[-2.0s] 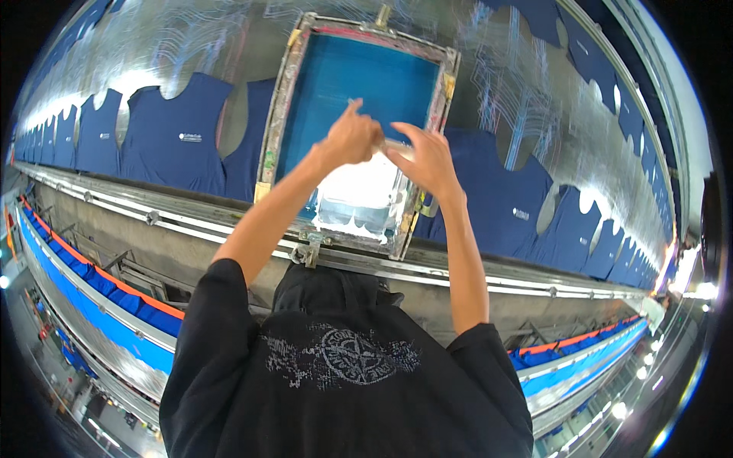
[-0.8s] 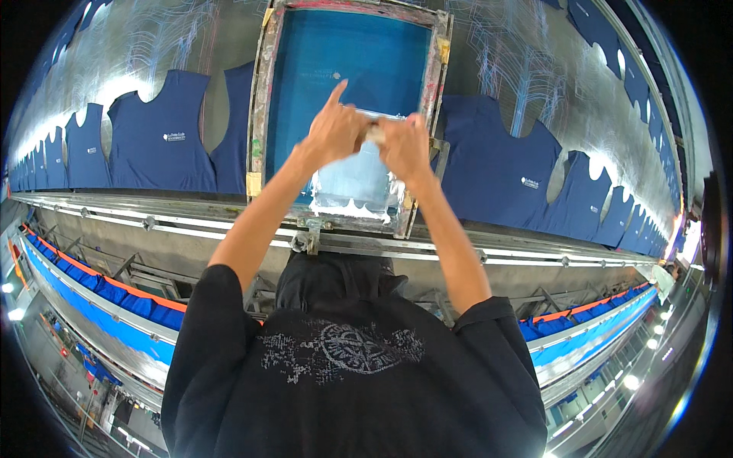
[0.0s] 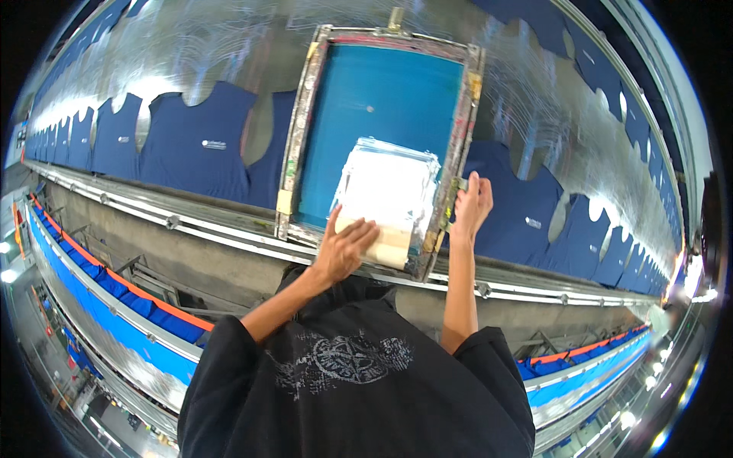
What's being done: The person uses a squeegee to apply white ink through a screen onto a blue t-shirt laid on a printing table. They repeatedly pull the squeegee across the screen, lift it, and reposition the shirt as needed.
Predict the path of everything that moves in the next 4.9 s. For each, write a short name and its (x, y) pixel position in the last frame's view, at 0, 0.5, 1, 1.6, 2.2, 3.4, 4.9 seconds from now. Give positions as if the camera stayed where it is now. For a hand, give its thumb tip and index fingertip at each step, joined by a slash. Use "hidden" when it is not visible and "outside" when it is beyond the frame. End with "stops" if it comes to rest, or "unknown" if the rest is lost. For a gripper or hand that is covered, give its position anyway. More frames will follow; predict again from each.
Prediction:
screen printing frame with blue mesh: (378, 143) (234, 113) (224, 118) (224, 118) (224, 118) (168, 113) (132, 119)
wooden-handled squeegee: (376, 242) (230, 191) (226, 153) (227, 134) (230, 121) (159, 177) (134, 133)
left hand: (360, 238)/(376, 228) (218, 191)/(228, 182) (212, 152)/(219, 149) (216, 142)/(227, 138) (219, 135)/(226, 132) (153, 182)/(159, 169) (130, 136)/(134, 134)
right hand: (476, 173)/(471, 189) (298, 129)/(297, 142) (233, 119)/(245, 104) (232, 144)/(230, 135) (236, 132)/(232, 125) (198, 120)/(198, 132) (135, 137)/(133, 130)

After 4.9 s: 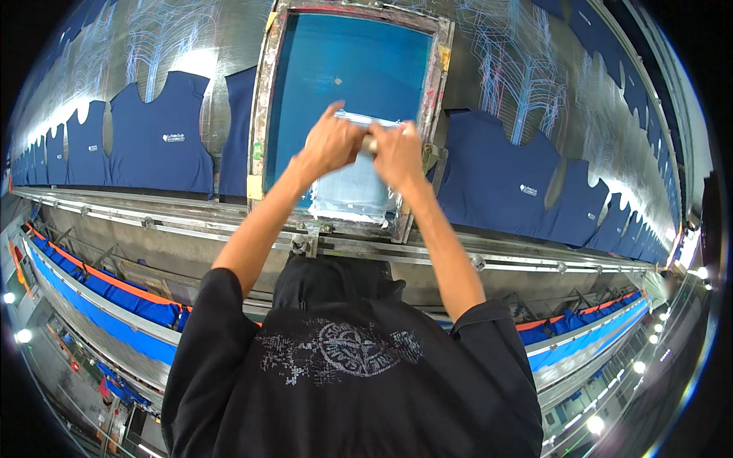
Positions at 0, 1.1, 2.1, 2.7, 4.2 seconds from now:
screen printing frame with blue mesh: (348, 116) (347, 112) (182, 111) (169, 111) (179, 109)
wooden-handled squeegee: (368, 143) (382, 138) (184, 185) (182, 167) (184, 120)
left hand: (351, 145)/(361, 144) (355, 143)/(368, 136) (177, 188)/(183, 177) (175, 167)/(182, 163) (171, 131)/(177, 127)
right hand: (377, 152)/(372, 139) (448, 141)/(440, 152) (240, 113)/(246, 122) (187, 166)/(181, 156) (223, 117)/(243, 114)

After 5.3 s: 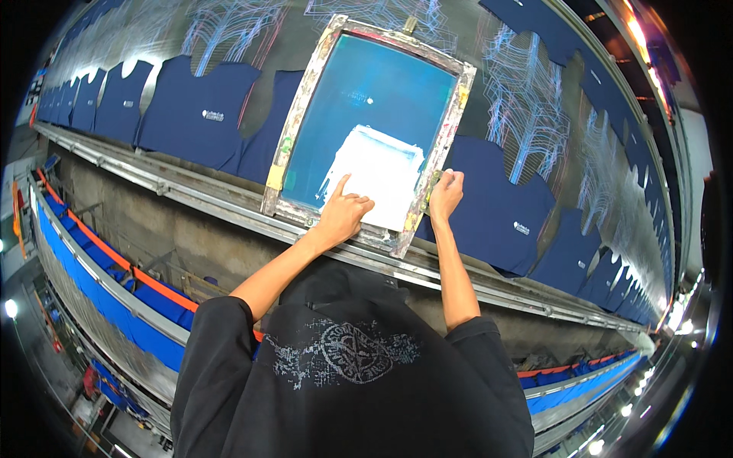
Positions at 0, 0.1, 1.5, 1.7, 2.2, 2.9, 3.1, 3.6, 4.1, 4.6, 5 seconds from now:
screen printing frame with blue mesh: (369, 133) (374, 131) (364, 127) (364, 127) (371, 132) (240, 88) (238, 87) (226, 92) (218, 89) stops
wooden-handled squeegee: (374, 213) (380, 203) (375, 141) (354, 209) (365, 168) (215, 159) (220, 155) (212, 153) (233, 88) (225, 104) (214, 142)
left hand: (352, 218)/(369, 204) (355, 204)/(369, 193) (365, 153)/(380, 141) (348, 207)/(364, 197) (349, 171)/(370, 158) (203, 166)/(215, 152) (204, 163)/(211, 149) (201, 158)/(214, 148) (228, 99)/(236, 93) (218, 109)/(230, 102) (206, 144)/(218, 139)
right hand: (449, 170)/(448, 175) (448, 165)/(455, 161) (389, 157)/(385, 147) (367, 213)/(367, 199) (442, 159)/(435, 170) (286, 112)/(287, 119) (281, 108)/(285, 111) (284, 111)/(284, 121) (235, 99)/(238, 91) (236, 112)/(232, 108) (225, 146)/(220, 139)

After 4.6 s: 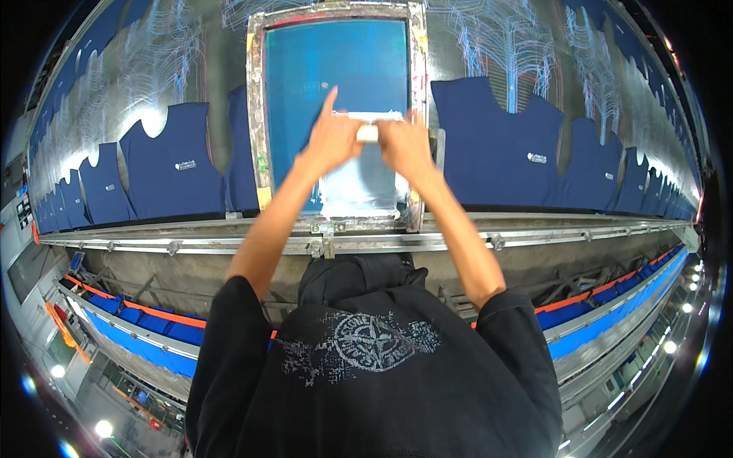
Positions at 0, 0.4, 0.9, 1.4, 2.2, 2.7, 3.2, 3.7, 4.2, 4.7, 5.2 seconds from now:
screen printing frame with blue mesh: (337, 117) (337, 117) (337, 117) (338, 114) (190, 141) (179, 135) (179, 135) (179, 135) (179, 135) (155, 138) (112, 160)
wooden-handled squeegee: (366, 133) (366, 179) (365, 197) (364, 212) (204, 206) (191, 145) (190, 144) (185, 144) (190, 159) (171, 211) (122, 215)
left hand: (358, 140)/(370, 129) (354, 185)/(365, 174) (353, 202)/(363, 190) (345, 211)/(357, 188) (197, 212)/(200, 197) (189, 155)/(193, 151) (187, 157)/(194, 153) (183, 149)/(189, 145) (187, 171)/(190, 164) (167, 223)/(168, 212) (120, 221)/(121, 211)
right hand: (389, 140)/(381, 135) (387, 181)/(376, 175) (379, 199)/(380, 179) (448, 120)/(443, 138) (245, 132)/(251, 141) (198, 153)/(194, 145) (200, 149)/(194, 146) (193, 148)/(188, 147) (208, 159)/(230, 140) (190, 145)/(199, 152) (132, 164)/(138, 172)

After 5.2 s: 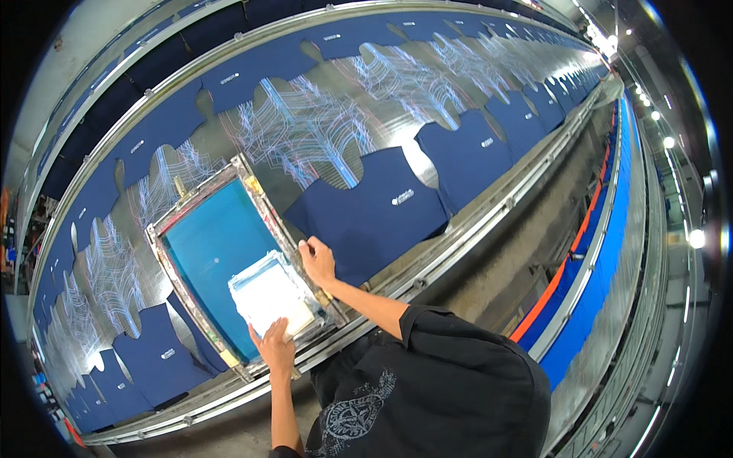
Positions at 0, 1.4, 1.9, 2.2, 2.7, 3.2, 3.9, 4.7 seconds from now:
wooden-handled squeegee: (290, 326) (263, 349) (273, 343) (275, 327) (264, 274) (270, 284) (278, 288) (290, 344)
left hand: (286, 337)/(287, 321) (273, 349)/(264, 338) (269, 349)/(266, 333) (273, 341)/(272, 330) (258, 282)/(258, 280) (264, 294)/(267, 293) (270, 299)/(273, 297) (280, 350)/(279, 334)
right hand: (305, 242)/(312, 253) (290, 266)/(290, 280) (302, 268)/(305, 262) (289, 331)/(274, 310) (268, 269)/(266, 269) (275, 279)/(270, 278) (284, 284)/(279, 282) (297, 240)/(304, 251)

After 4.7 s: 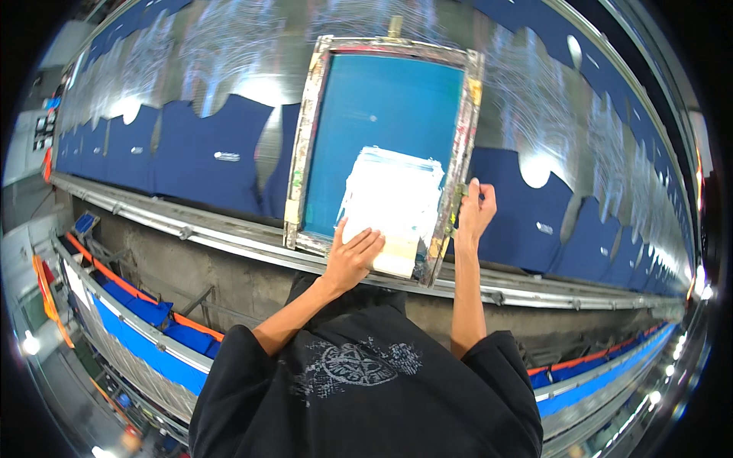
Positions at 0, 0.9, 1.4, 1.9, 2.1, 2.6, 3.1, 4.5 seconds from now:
screen printing frame with blue mesh: (383, 151) (229, 129) (221, 127) (221, 127) (221, 127) (221, 127) (221, 130) (147, 128)
wooden-handled squeegee: (383, 254) (243, 189) (231, 200) (228, 199) (239, 149) (237, 187) (212, 214) (143, 177)
left hand: (366, 249)/(382, 237) (228, 194)/(235, 184) (219, 202)/(231, 197) (219, 202)/(227, 196) (229, 154)/(237, 149) (225, 188)/(230, 182) (203, 212)/(209, 198) (138, 178)/(145, 175)
right hand: (476, 181)/(471, 194) (285, 138)/(295, 138) (239, 203)/(233, 194) (236, 201)/(229, 195) (246, 151)/(241, 148) (230, 188)/(243, 168) (279, 135)/(276, 151) (146, 178)/(142, 173)

